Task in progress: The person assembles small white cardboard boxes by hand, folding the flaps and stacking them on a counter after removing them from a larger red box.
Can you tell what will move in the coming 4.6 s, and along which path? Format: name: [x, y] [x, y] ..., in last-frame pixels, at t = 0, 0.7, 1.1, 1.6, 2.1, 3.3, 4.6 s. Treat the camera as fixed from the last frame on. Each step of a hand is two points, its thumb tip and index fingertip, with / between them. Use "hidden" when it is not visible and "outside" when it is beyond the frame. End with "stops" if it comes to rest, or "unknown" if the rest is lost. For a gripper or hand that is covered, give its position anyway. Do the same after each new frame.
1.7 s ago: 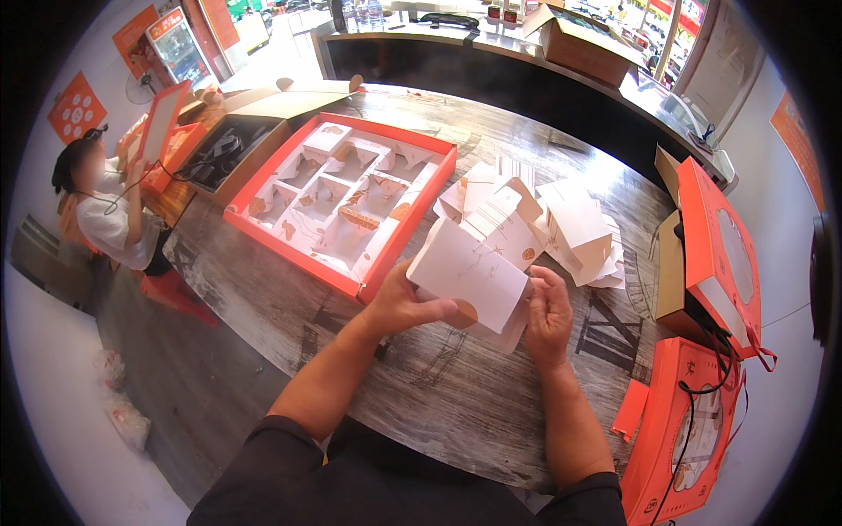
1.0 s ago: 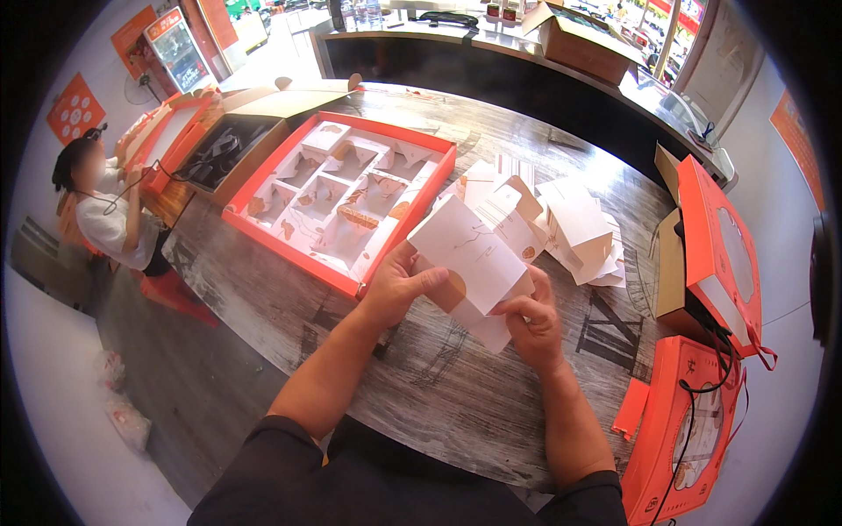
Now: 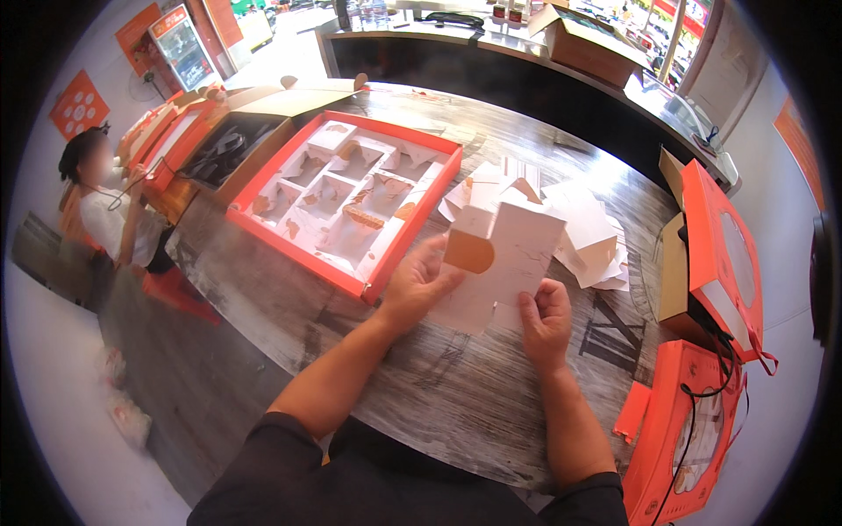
white carton with round gold patch: [497, 263] [498, 250] [486, 253] [428, 250] stops
small white box with gold cloud print: [331, 135] [331, 135] [331, 135] [331, 135] [335, 134] [334, 132] [516, 277]
left hand: [461, 271]/[460, 245] [457, 269]/[453, 245] [472, 308]/[477, 269] [468, 262]/[462, 211] [346, 148]/[314, 129] [342, 146]/[304, 132] [483, 319]/[475, 243]
right hand: [522, 294]/[530, 280] [519, 296]/[516, 281] [501, 308]/[499, 285] [488, 321]/[491, 291] [465, 337]/[467, 289] [466, 331]/[476, 290] [500, 314]/[537, 258]

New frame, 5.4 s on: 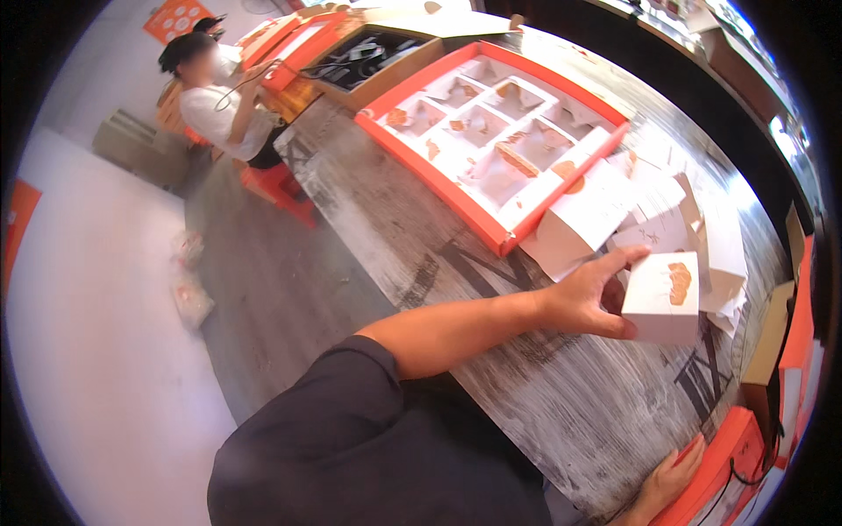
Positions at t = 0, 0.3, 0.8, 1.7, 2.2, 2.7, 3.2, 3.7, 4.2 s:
small white box with gold cloud print: [662, 297] [669, 299] [671, 310] [659, 296] [668, 294] [665, 278] [669, 274] [667, 274] [663, 280]
small red and white card: [706, 427] [713, 411] [733, 264] [736, 259] [765, 332] stops
left hand: [625, 337]/[642, 251] [634, 333]/[647, 252] [629, 332]/[645, 263] [618, 323]/[635, 256] [620, 322]/[637, 248] [617, 315]/[637, 225] [622, 293]/[638, 219] [625, 276]/[636, 242] [628, 295]/[635, 251]
right hand: [678, 452]/[702, 434] [713, 421]/[737, 401] [753, 276]/[765, 266] [741, 285]/[752, 267] [704, 299]/[711, 288] [699, 328]/[692, 290] [659, 317]/[677, 284] [664, 315]/[686, 283] [687, 319]/[687, 286]

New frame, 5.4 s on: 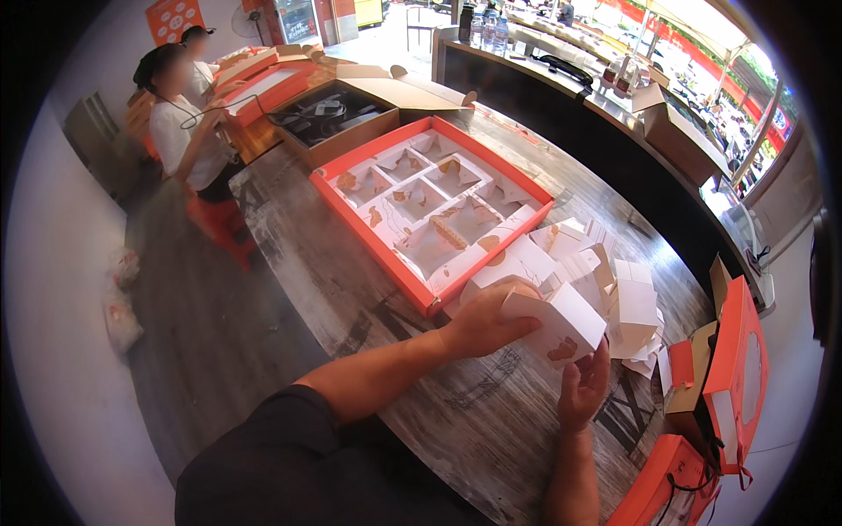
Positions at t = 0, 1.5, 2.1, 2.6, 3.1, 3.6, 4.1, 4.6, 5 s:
small white box with gold cloud print: [562, 325] [571, 331] [560, 320] [535, 303] [548, 311] [533, 321] [560, 302] [557, 295] [574, 313]
left hand: [536, 324]/[539, 304] [534, 357]/[556, 305] [533, 338]/[540, 305] [507, 275]/[501, 271] [527, 311]/[531, 278] [515, 283]/[515, 262] [537, 344]/[532, 275] [524, 330]/[540, 275] [527, 345]/[562, 304]
right hand: [574, 364]/[599, 333] [587, 365]/[618, 333] [587, 363]/[612, 332] [557, 366]/[559, 363] [557, 358]/[577, 345] [568, 363]/[565, 351] [582, 356]/[582, 343] [563, 361]/[574, 339] [574, 358]/[581, 331]

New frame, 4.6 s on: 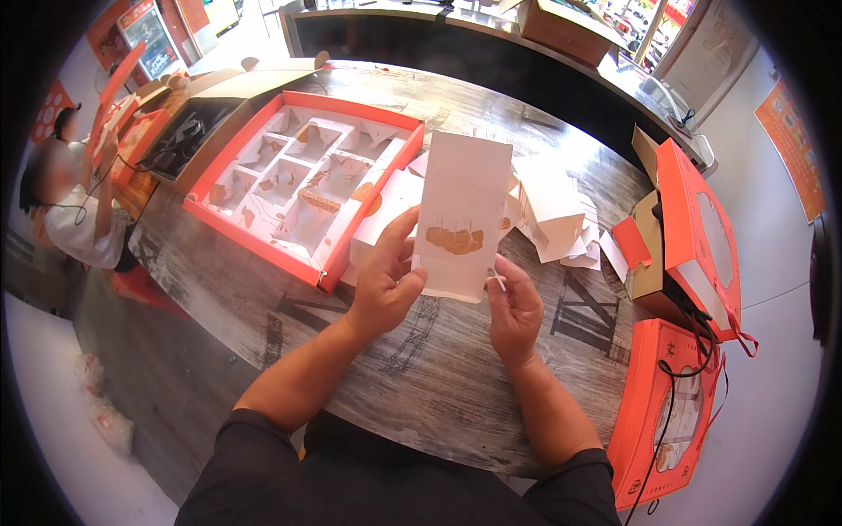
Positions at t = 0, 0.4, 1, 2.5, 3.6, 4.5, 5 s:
white carton with round gold patch: [384, 217] [384, 217] [384, 217] [400, 204] [420, 230] stops
small white box with gold cloud print: [460, 218] [487, 230] [469, 266] [502, 230] stops
white compartment insert: [305, 180] [305, 180] [305, 180] [305, 180] [300, 183] [314, 132] [666, 186]
left hand: [426, 271]/[420, 207] [438, 284]/[454, 229] [433, 263]/[434, 244] [428, 250]/[415, 214] [282, 233]/[268, 211] [257, 186]/[247, 172] [601, 112]/[598, 98]
right hand: [489, 285]/[491, 258] [499, 279]/[497, 247] [483, 288]/[466, 276] [489, 288]/[488, 282] [464, 297]/[462, 291] [452, 299]/[454, 291] [445, 302]/[449, 295]

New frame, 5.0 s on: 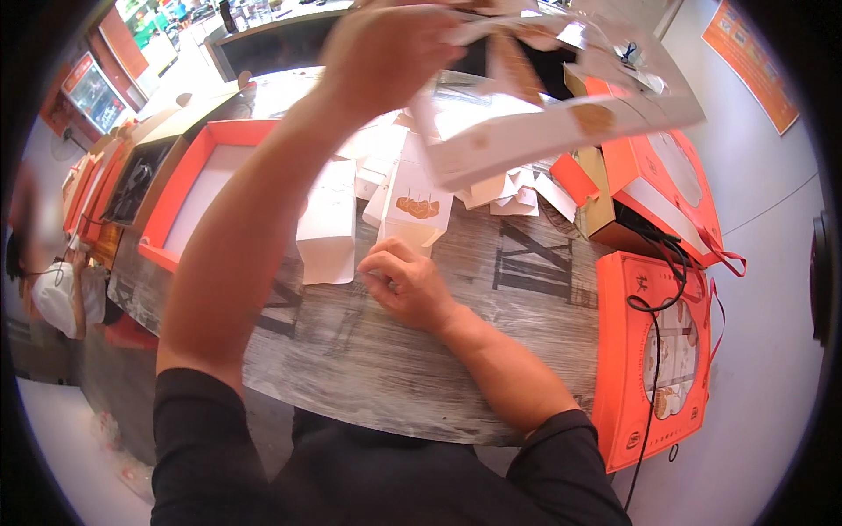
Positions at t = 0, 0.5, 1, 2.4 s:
white compartment insert: [553, 92] [653, 114] [639, 138] [639, 138]
large red box tray: [208, 191] [208, 191] [208, 191] [232, 230]
left hand: [454, 43]/[449, 32] [646, 108]/[646, 93] [514, 148]/[508, 115] [302, 321]/[302, 274]
right hand: [367, 278]/[369, 271] [368, 282]/[365, 259] [366, 277]/[365, 270] [360, 309]/[343, 280]

